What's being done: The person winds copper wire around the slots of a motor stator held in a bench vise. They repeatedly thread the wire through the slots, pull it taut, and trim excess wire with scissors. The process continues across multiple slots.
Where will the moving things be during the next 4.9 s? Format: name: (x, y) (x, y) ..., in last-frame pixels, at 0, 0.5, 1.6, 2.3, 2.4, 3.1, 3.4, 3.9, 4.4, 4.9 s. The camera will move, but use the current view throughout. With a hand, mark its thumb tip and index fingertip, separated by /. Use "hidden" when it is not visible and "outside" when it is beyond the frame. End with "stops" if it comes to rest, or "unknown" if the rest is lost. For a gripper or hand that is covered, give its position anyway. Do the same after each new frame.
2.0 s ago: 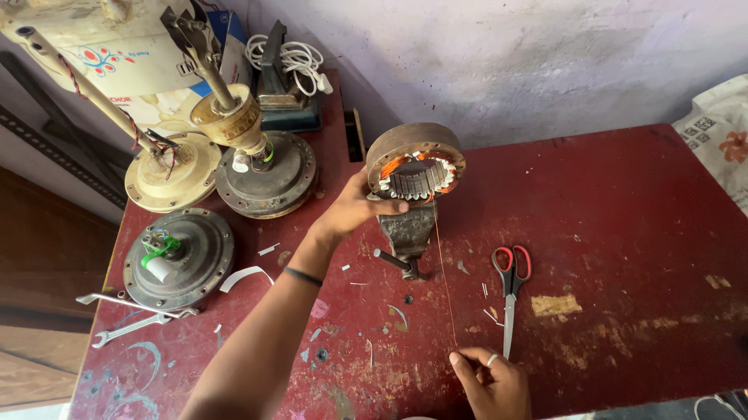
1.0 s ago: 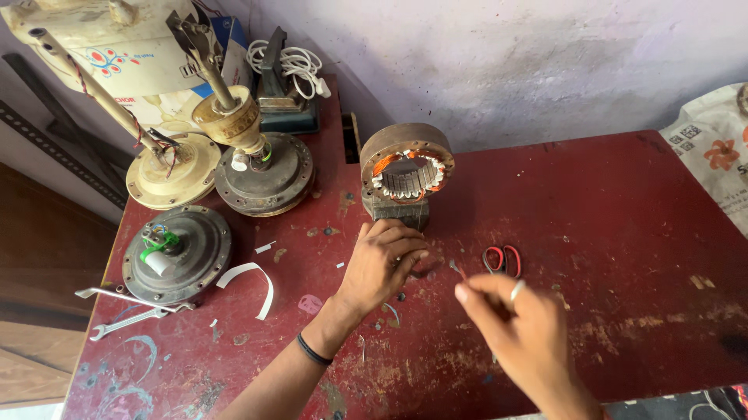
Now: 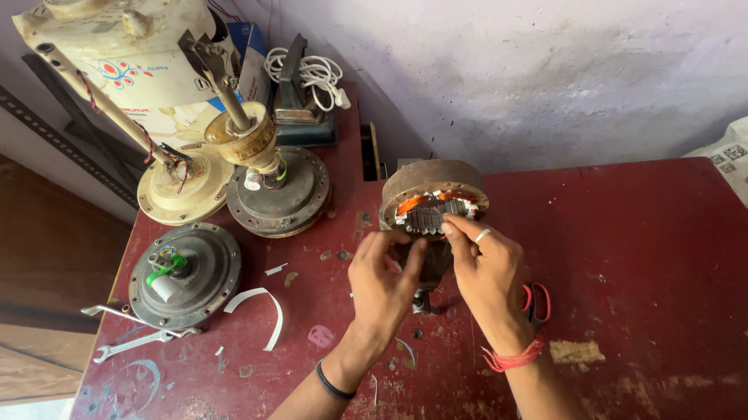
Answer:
thin copper wire strand: (435, 226) (433, 214) (436, 217) (431, 240) (432, 240) (435, 243) (441, 241) (442, 242) (460, 235) (455, 234)
left hand: (418, 248)/(403, 243) (378, 169)/(406, 189) (367, 196)/(409, 193) (415, 240)/(419, 189) (417, 236)/(419, 192) (425, 246)/(430, 198) (414, 232)/(423, 188) (423, 243)/(421, 194) (420, 243)/(417, 193) (419, 243)/(419, 188)
right hand: (446, 224)/(449, 213) (443, 218)/(447, 208) (441, 226)/(446, 219) (431, 250)/(440, 233) (431, 249)/(438, 234) (437, 252)/(441, 247) (436, 250)/(439, 246) (441, 251)/(444, 247) (465, 242)/(465, 246) (452, 244)/(455, 258)

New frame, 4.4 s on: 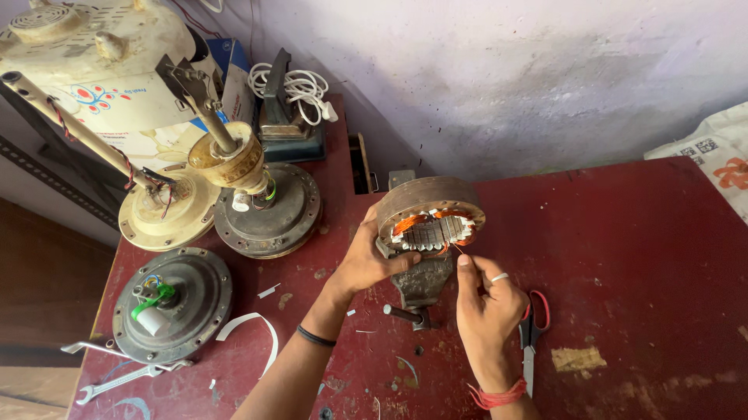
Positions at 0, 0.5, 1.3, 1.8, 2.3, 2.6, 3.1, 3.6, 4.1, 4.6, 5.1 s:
thin copper wire strand: (457, 249) (450, 248) (449, 247) (450, 261) (452, 257) (454, 255) (452, 266) (462, 291) stops
left hand: (418, 261)/(412, 208) (417, 261)/(413, 204) (425, 263)/(410, 210) (418, 266)/(418, 188) (417, 263)/(423, 189) (419, 262)/(414, 187) (419, 261)/(413, 196) (418, 253)/(417, 211) (413, 253)/(406, 192) (416, 253)/(415, 215) (418, 256)/(418, 214)
right hand: (464, 258)/(464, 262) (451, 261)/(455, 276) (450, 255)/(459, 277) (447, 275)/(451, 298) (446, 271)/(446, 291) (455, 265)/(455, 289) (448, 286)/(449, 314) (461, 263)/(494, 192) (443, 248)/(458, 182) (449, 252)/(458, 171) (443, 252)/(446, 200)

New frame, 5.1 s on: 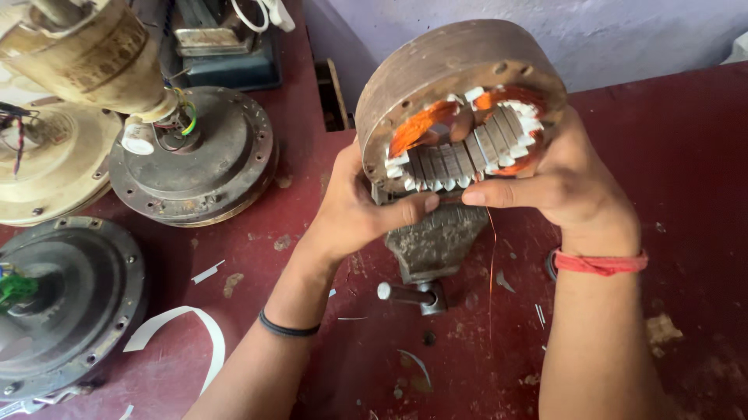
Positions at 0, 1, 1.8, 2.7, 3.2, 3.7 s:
left hand: (432, 206)/(430, 137) (447, 207)/(444, 138) (449, 203)/(445, 141) (444, 210)/(432, 131) (435, 199)/(429, 134) (433, 202)/(433, 141)
right hand: (475, 195)/(479, 107) (486, 204)/(492, 104) (498, 201)/(549, 63) (480, 201)/(481, 103) (480, 192)/(472, 110) (478, 195)/(474, 121)

